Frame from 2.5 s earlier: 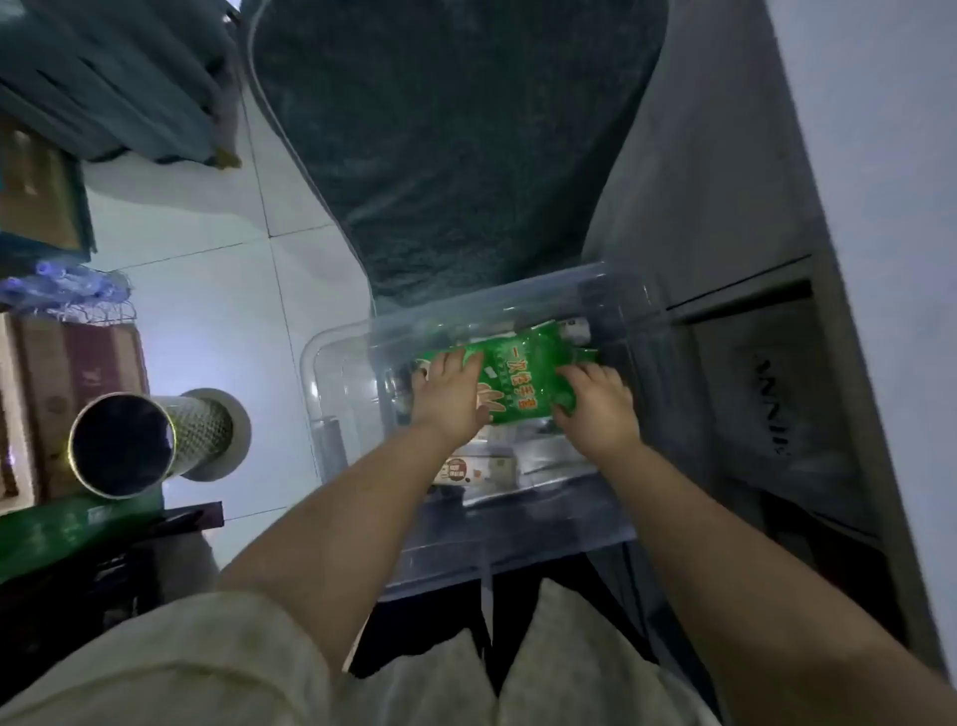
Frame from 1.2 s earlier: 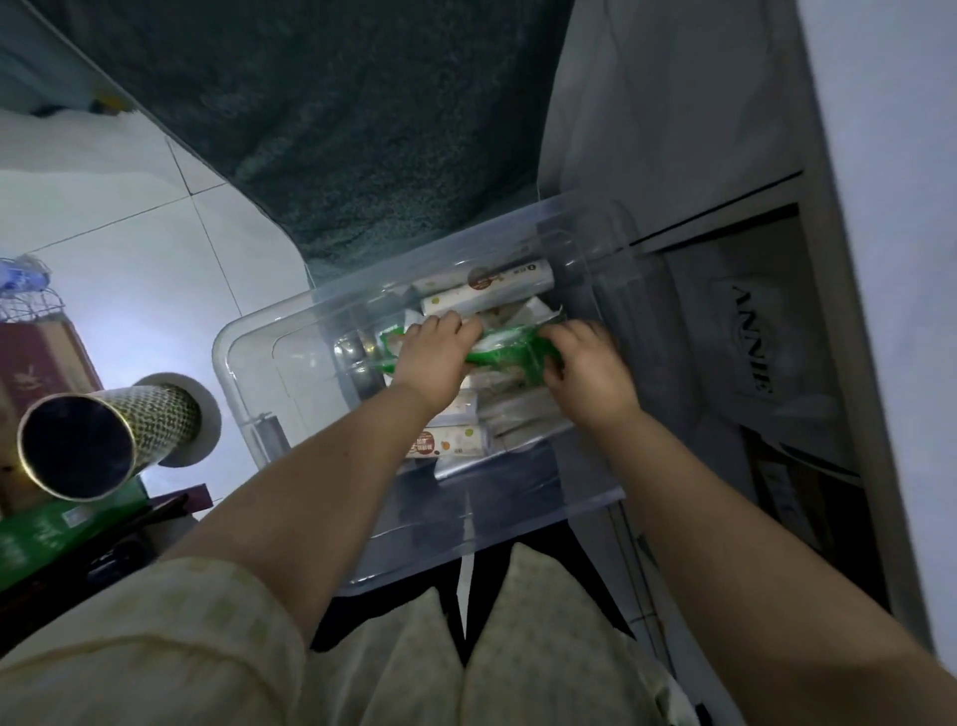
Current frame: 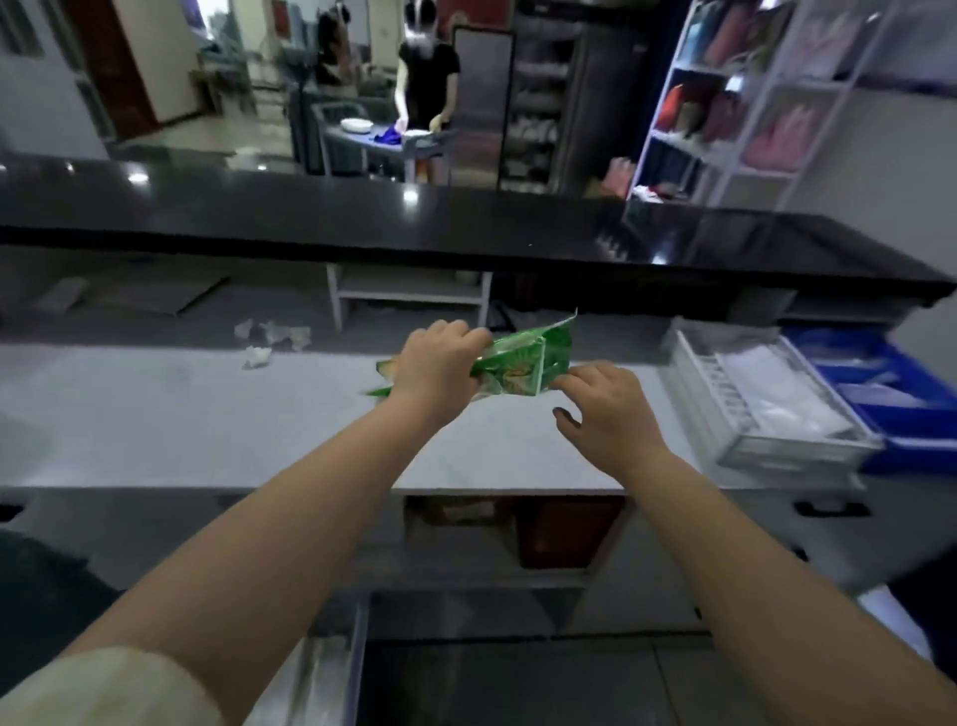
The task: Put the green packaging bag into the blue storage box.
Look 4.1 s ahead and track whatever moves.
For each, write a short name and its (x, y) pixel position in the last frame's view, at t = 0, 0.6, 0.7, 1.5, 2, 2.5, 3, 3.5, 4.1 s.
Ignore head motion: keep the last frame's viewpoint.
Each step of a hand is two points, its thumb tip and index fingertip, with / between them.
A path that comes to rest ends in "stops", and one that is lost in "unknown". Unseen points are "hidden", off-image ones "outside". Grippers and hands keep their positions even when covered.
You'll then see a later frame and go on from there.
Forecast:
green packaging bag: (481, 365) (883, 332) (904, 339) (843, 306) (810, 313) (805, 310) (817, 315) (832, 316) (861, 345)
bunch of transparent plastic bags: (840, 356) (840, 356) (840, 356) (840, 356) (840, 356) (840, 356) (828, 366) (853, 359) (931, 359)
left hand: (477, 378)/(479, 348) (921, 335)/(952, 307) (950, 345)/outside (858, 303)/(877, 286) (831, 314)/(845, 297) (834, 304)/(842, 291) (844, 301)/(854, 294) (858, 309)/(871, 295) (900, 335)/(898, 319)
right hand: (565, 414)/(562, 391) outside outside (936, 343)/(932, 331) (879, 350)/(869, 339) (835, 368)/(814, 344) (838, 381)/(806, 364) (854, 362)/(842, 358) (944, 365)/(937, 359)

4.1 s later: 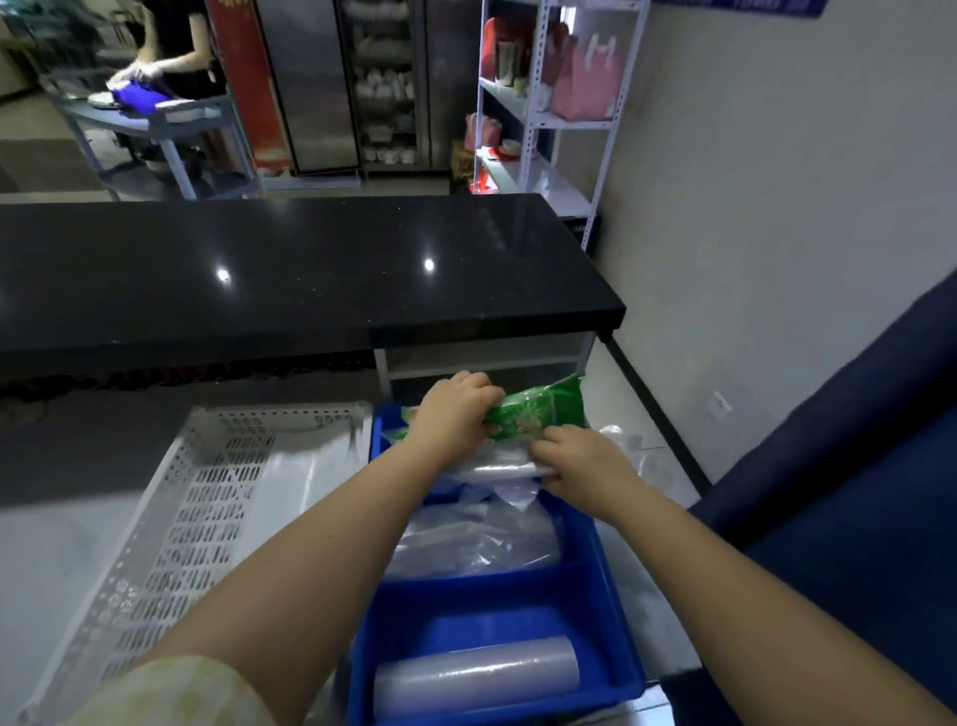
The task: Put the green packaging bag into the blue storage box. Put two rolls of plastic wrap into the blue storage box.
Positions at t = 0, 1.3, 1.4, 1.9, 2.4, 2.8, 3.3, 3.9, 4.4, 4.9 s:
green packaging bag: (496, 416) (467, 407) stops
bunch of transparent plastic bags: (531, 464) (500, 448) (491, 438) (465, 456) (465, 460) (480, 453) (480, 453) hidden hidden hidden
left hand: (496, 422)/(502, 390) (446, 405)/(442, 360) (430, 390)/(429, 352) (429, 457)/(438, 441) (436, 465)/(437, 451) (329, 490)/(327, 467) outside unknown
right hand: (541, 477)/(538, 463) (521, 462)/(513, 447) (509, 456)/(497, 436) (474, 465)/(466, 448) (466, 469)/(472, 465) (378, 483)/(363, 467) outside/(27, 708) unknown

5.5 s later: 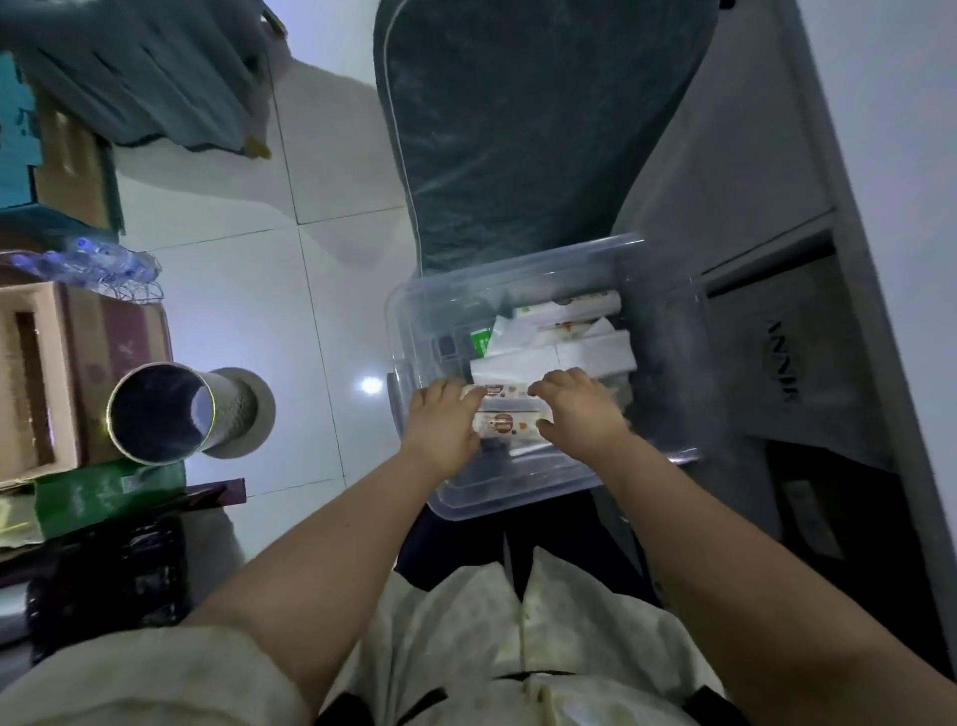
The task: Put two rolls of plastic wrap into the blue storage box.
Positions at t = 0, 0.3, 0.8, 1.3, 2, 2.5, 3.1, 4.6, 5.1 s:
plastic wrap roll with printed label: (508, 392) (508, 392) (513, 393) (496, 350) (565, 267) (806, 201) outside outside outside
plastic wrap roll with printed label: (505, 424) (505, 424) (505, 424) (503, 423) (605, 358) (829, 364) outside hidden hidden
left hand: (476, 434)/(480, 385) (477, 415)/(484, 377) (497, 408)/(502, 378) (493, 367)/(500, 335) (570, 292)/(574, 239) (801, 246)/(869, 162) outside outside outside
right hand: (544, 420)/(531, 390) (536, 425)/(520, 403) (545, 420)/(535, 404) (514, 434)/(510, 407) (628, 372)/(617, 328) (782, 384)/(835, 330) outside outside outside

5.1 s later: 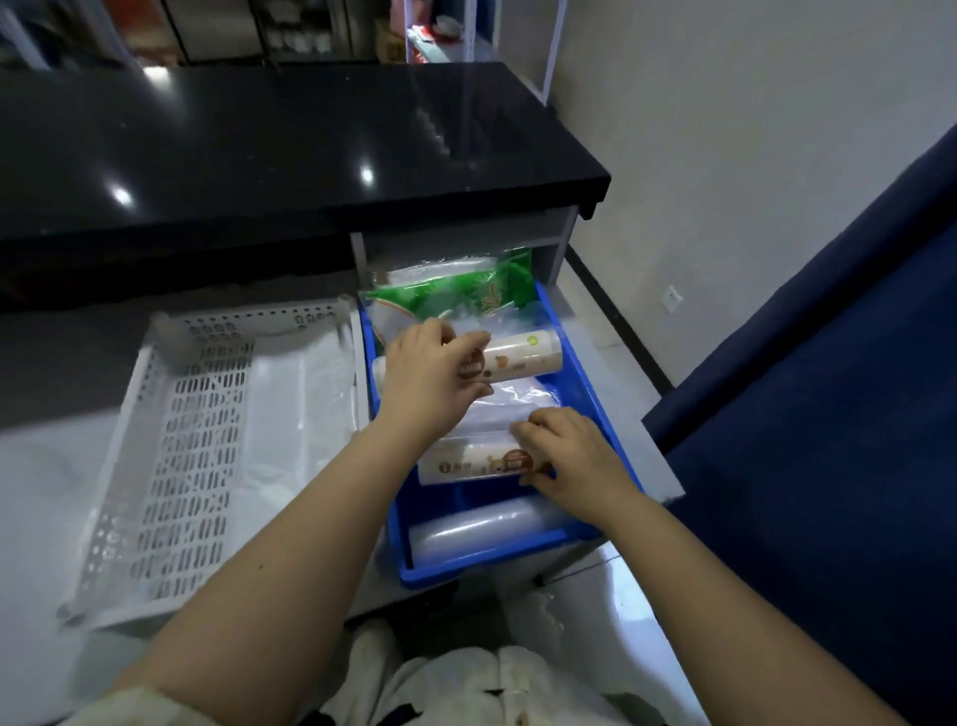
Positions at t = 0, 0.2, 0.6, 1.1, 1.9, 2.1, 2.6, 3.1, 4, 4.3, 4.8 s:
plastic wrap roll with printed label: (470, 362) (476, 370) (480, 401) (460, 403) (449, 378) (438, 383) (434, 399) (532, 480) (538, 515) stops
plastic wrap roll with printed label: (499, 457) (564, 466) (605, 448) (595, 488) (595, 488) (595, 488) (595, 488) (595, 488) hidden hidden hidden
plain translucent plastic roll: (490, 528) (490, 528) (490, 528) (496, 492) (492, 472) (490, 470) (532, 410) (565, 363) (515, 458) (507, 464) (507, 464)
left hand: (486, 387)/(479, 334) (481, 394)/(469, 346) (474, 423)/(456, 369) (460, 422)/(445, 371) (449, 397)/(437, 349) (443, 401)/(430, 349) (445, 407)/(430, 356) (540, 485)/(526, 427) (496, 481)/(476, 432) (461, 461)/(435, 417) outside/(94, 702)
right hand: (524, 479)/(516, 430) (523, 486)/(511, 445) (522, 452)/(512, 418) (537, 470)/(542, 437) (564, 469)/(526, 407) (559, 451)/(521, 411) (604, 409)/(584, 354) (623, 385)/(628, 335) (546, 468)/(534, 418) (488, 458)/(472, 423) (237, 654)/(187, 636)

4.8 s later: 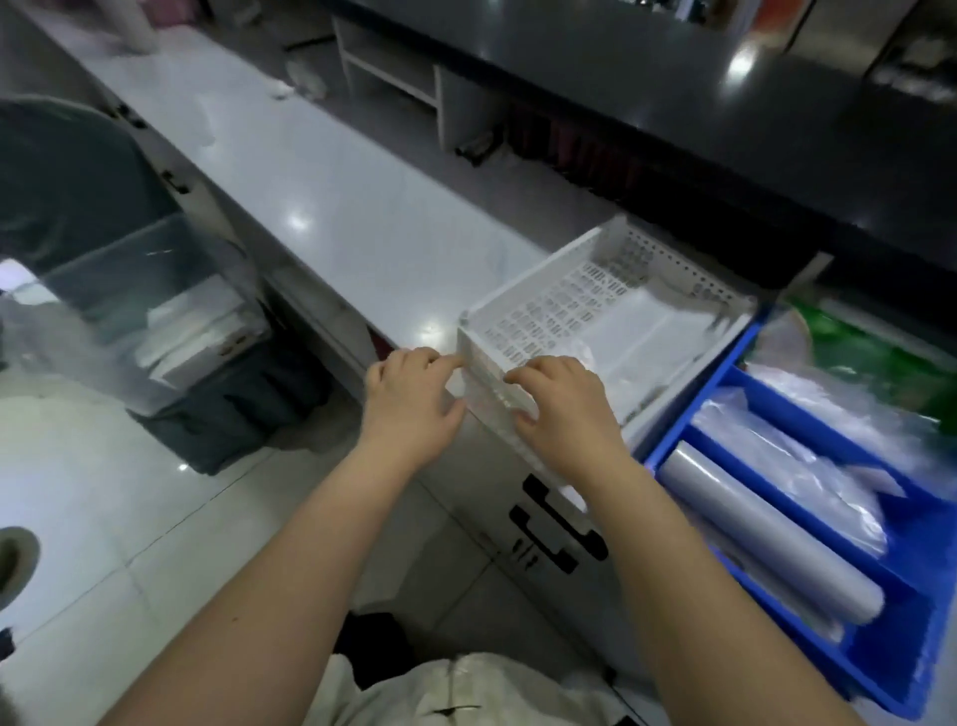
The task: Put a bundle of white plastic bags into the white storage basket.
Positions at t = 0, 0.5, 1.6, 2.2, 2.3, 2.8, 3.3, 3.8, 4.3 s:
left hand: (460, 397)/(458, 358) (81, 372)/(75, 342) (42, 259)/(32, 245) (104, 290)/(107, 275) (121, 295)/(125, 282) (194, 328)/(189, 311) (199, 331)/(197, 325) (202, 335)/(199, 321) (196, 323)/(197, 310)
right hand: (515, 409)/(508, 376) (146, 354)/(135, 325) (96, 227)/(85, 220) (142, 271)/(142, 269) (160, 276)/(160, 274) (206, 300)/(207, 297) (198, 299)/(198, 296) (210, 304)/(209, 301) (210, 297)/(205, 299)

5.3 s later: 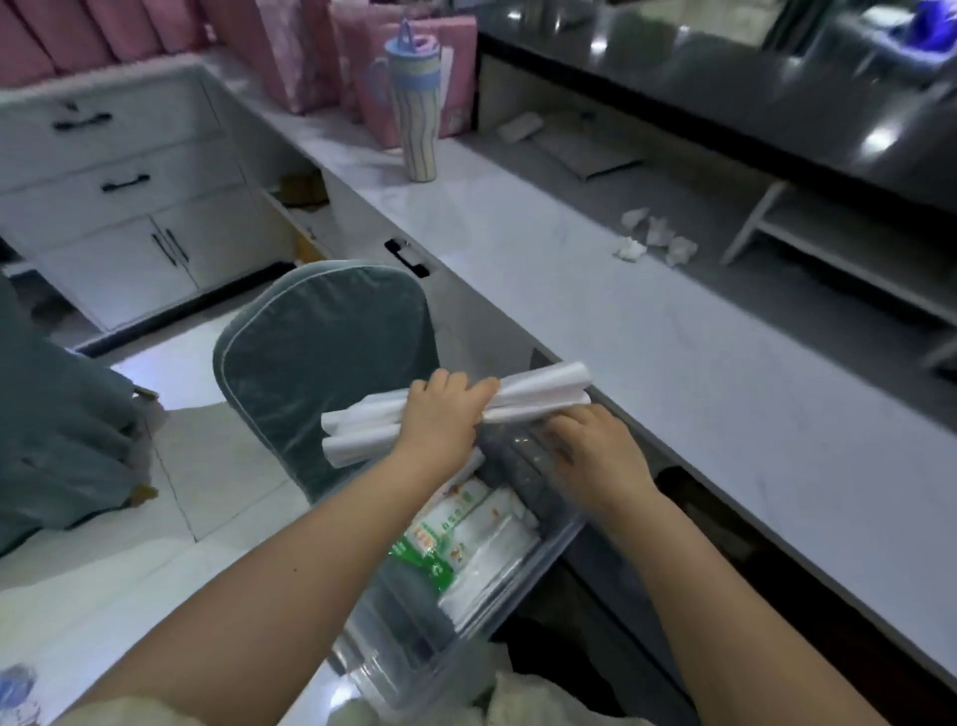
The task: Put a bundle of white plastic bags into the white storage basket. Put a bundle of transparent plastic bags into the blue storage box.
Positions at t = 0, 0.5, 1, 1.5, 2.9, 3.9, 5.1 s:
bundle of white plastic bags: (456, 412) (803, 464) outside outside outside outside hidden
left hand: (466, 420)/(491, 377) (800, 463)/(866, 442) outside outside outside outside (442, 695)/(435, 655)
right hand: (547, 452)/(550, 444) (935, 652)/(927, 612) outside outside outside outside (581, 604)/(564, 585)

